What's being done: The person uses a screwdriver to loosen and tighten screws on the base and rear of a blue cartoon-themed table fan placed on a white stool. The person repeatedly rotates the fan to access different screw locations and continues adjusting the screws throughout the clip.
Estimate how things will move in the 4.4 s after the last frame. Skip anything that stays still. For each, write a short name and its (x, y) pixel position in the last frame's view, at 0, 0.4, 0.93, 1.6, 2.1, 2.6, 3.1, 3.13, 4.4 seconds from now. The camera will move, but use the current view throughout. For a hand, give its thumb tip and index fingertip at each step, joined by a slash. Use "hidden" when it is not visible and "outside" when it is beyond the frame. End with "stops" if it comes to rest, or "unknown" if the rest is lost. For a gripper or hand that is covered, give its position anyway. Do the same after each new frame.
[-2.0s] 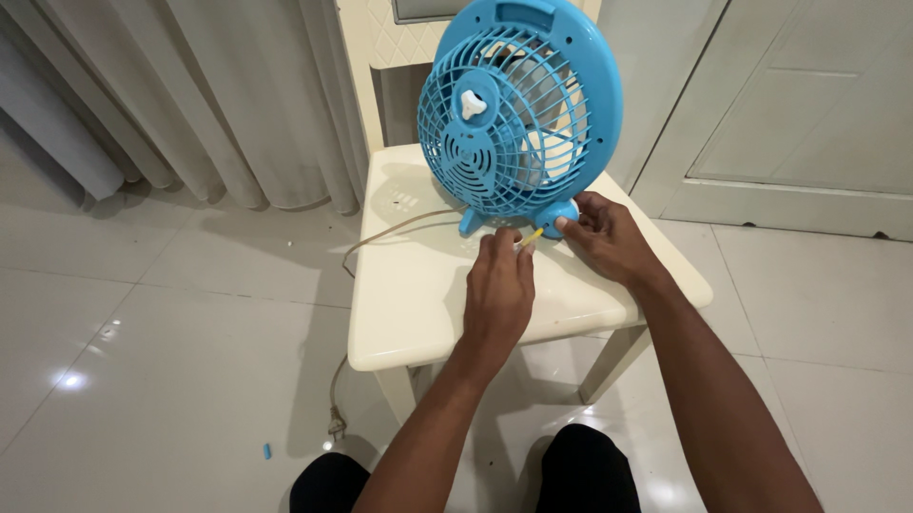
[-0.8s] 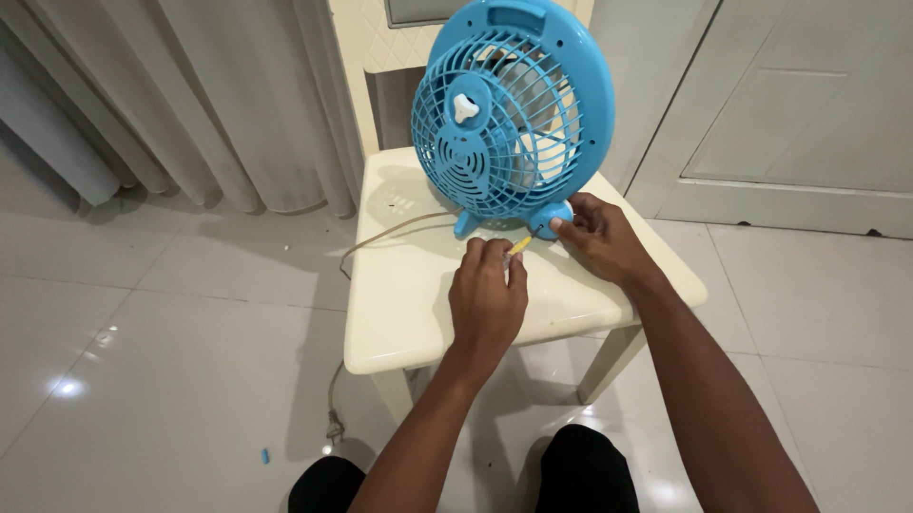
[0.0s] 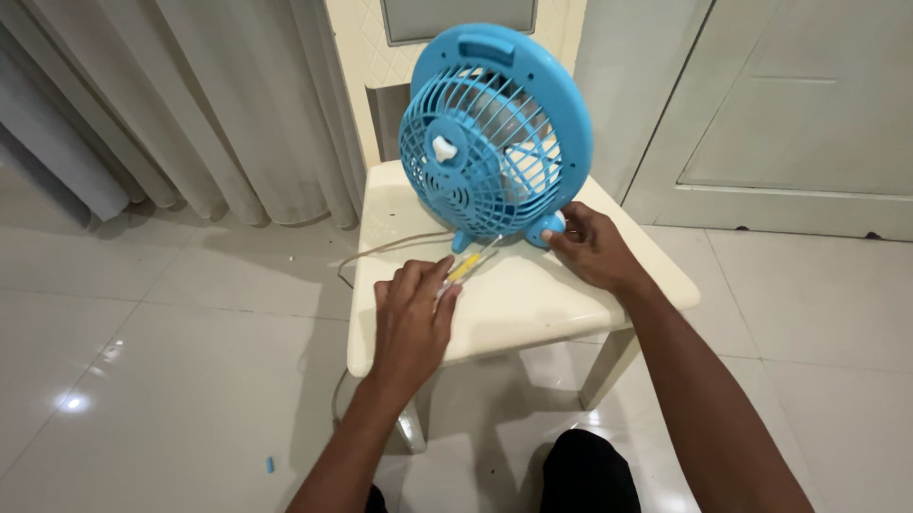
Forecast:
blue cartoon table fan: (496, 135) (490, 141) (492, 141) (485, 146) (470, 142) stops
yellow and red screwdriver: (464, 268) (433, 237) (434, 207) (434, 213) (420, 206) (420, 211) (421, 215) stops
white dome-shaped plastic cap: (559, 218) (557, 221) (559, 228) (540, 241) (514, 245) (518, 247) (526, 246) (527, 246) (585, 228)
left hand: (458, 292)/(452, 260) (435, 265)/(423, 241) (497, 223)/(421, 185) (489, 219)/(421, 186) (457, 200)/(420, 178) (460, 200)/(420, 178) (460, 202)/(421, 181) stops
right hand: (546, 237)/(546, 216) (542, 239)/(547, 221) (542, 245)/(547, 218) (535, 256)/(537, 232) (507, 265)/(516, 237) (512, 266)/(520, 238) (520, 266)/(527, 237) (520, 266)/(527, 237) (582, 243)/(589, 210)

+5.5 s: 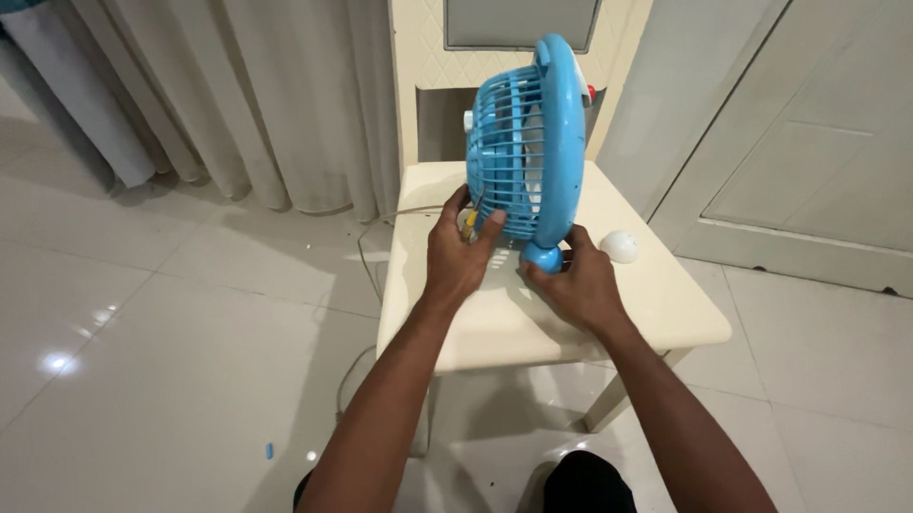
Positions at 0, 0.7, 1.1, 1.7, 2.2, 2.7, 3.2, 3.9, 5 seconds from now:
blue cartoon table fan: (528, 151) (552, 148) (568, 142) (565, 137) (562, 140) (563, 142) (567, 130) (565, 137) (567, 138)
yellow and red screwdriver: (471, 219) (414, 190) (420, 197) (438, 221) (444, 228) (447, 229) (449, 226) (455, 218) (455, 219)
left hand: (503, 212)/(470, 187) (422, 214)/(415, 201) (426, 222)/(416, 206) (438, 239)/(430, 228) (446, 245)/(437, 243) (449, 246)/(440, 241) (452, 243)/(440, 236) (455, 247)/(442, 220) (461, 233)/(449, 229)
right hand: (524, 268)/(556, 236) (583, 260)/(574, 226) (593, 251)/(586, 228) (577, 241)/(582, 225) (579, 243)/(578, 231) (577, 245)/(576, 230) (579, 241)/(587, 235) stops

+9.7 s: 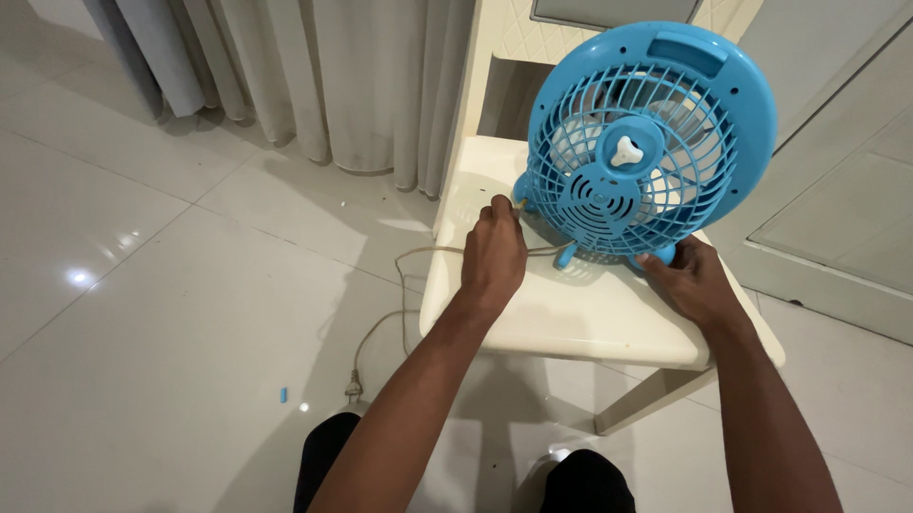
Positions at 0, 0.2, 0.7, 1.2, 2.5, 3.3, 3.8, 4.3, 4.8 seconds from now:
blue cartoon table fan: (649, 143) (650, 143) (647, 146) (646, 148) (639, 151) (624, 158) (596, 155) stops
yellow and red screwdriver: (516, 208) (517, 208) (517, 209) (520, 211) (501, 184) (548, 197) (505, 168) (489, 161) hidden
left hand: (515, 222)/(509, 215) (522, 226)/(509, 214) (515, 220)/(510, 217) (519, 226)/(510, 217) (506, 207)/(497, 197) (602, 210)/(553, 188) (524, 164)/(524, 180) (494, 185)/(492, 156) (541, 206)/(499, 154)
right hand: (640, 258)/(644, 241) (641, 258)/(645, 240) (641, 260)/(642, 239) (640, 260)/(641, 242) (629, 261)/(649, 242) (594, 287)/(630, 277) (561, 274)/(567, 261) (550, 269)/(554, 261) (619, 244)/(663, 206)

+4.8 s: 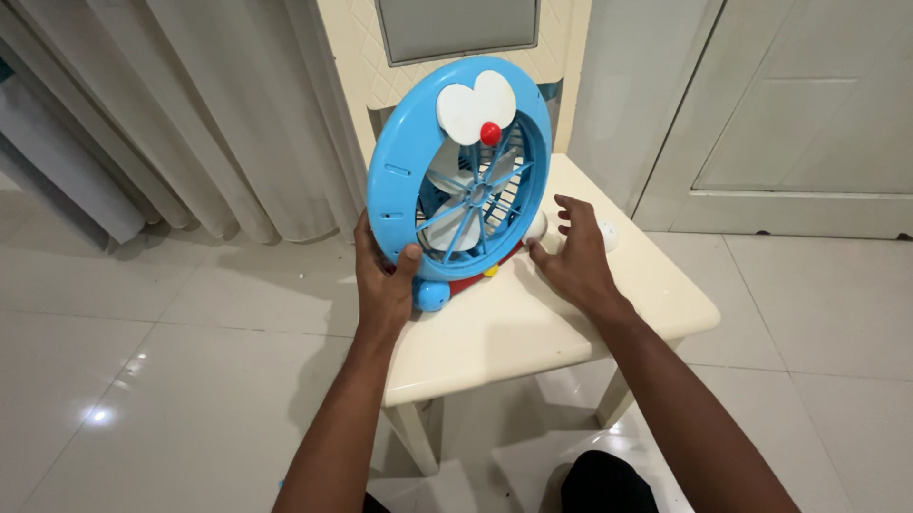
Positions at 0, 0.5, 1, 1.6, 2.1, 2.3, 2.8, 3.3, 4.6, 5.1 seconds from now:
blue cartoon table fan: (459, 178) (458, 179) (459, 180) (459, 178) (461, 179) (460, 181) (458, 180) (456, 179) (475, 175) (476, 167)
white dome-shaped plastic cap: (536, 228) (537, 228) (542, 229) (576, 239) (637, 261) (635, 265) (633, 272) (563, 201) stops
left hand: (418, 245)/(380, 203) (409, 246)/(384, 204) (409, 243)/(388, 205) (402, 237)/(395, 214) (392, 231)/(386, 217) (392, 230)/(385, 217) (383, 230)/(378, 217) (375, 227)/(381, 225) (381, 213)/(397, 211) (387, 211)/(397, 226)
right hand: (531, 245)/(558, 197) (519, 249)/(539, 206) (523, 248)/(540, 210) (561, 259)/(582, 213) (631, 281)/(645, 231) (631, 285)/(639, 238) (622, 282)/(637, 242) (604, 269)/(605, 240) (545, 204)/(545, 177) (600, 180)/(613, 166)

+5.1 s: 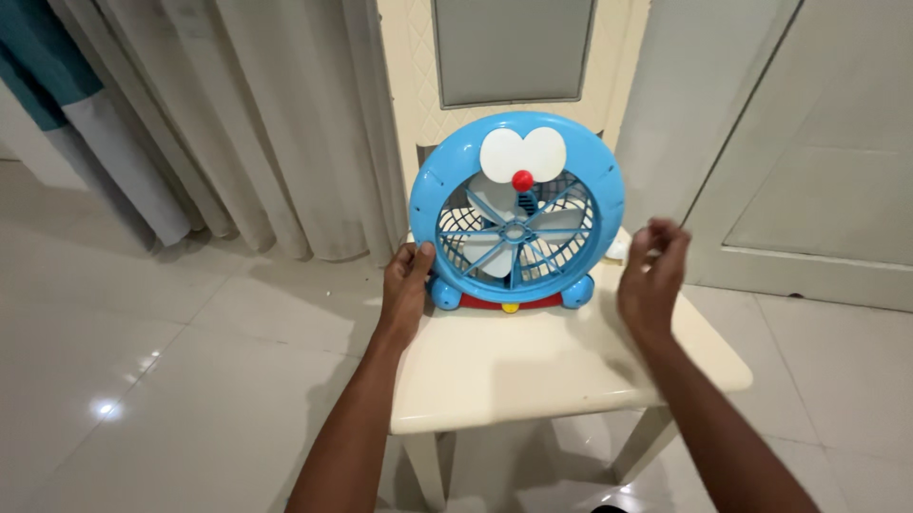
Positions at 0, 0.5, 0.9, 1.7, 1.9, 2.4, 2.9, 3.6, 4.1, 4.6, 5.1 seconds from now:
blue cartoon table fan: (516, 211) (520, 221) (520, 224) (517, 211) (520, 212) (516, 217) (524, 212) (551, 207) (544, 213) stops
yellow and red screwdriver: hidden (465, 300) (476, 308) (417, 263) (417, 265) (425, 267) (423, 273) (415, 285) (497, 261) (636, 234) (637, 235)
left hand: (428, 245)/(435, 259) (495, 315)/(492, 300) (500, 324)/(503, 301) (437, 261)/(431, 281) (437, 262)/(430, 279) (454, 272)/(440, 254) (454, 284)/(446, 265) (426, 293)/(431, 285) (487, 287)/(484, 255) (608, 255)/(615, 246) (612, 257)/(619, 246)
right hand: (636, 233)/(650, 221) (560, 261)/(576, 235) (546, 281)/(556, 251) (518, 304)/(542, 272) (535, 305)/(538, 272) (556, 306)/(557, 261) (587, 271)/(586, 250) (628, 248)/(594, 246) (632, 254)/(600, 238) stops

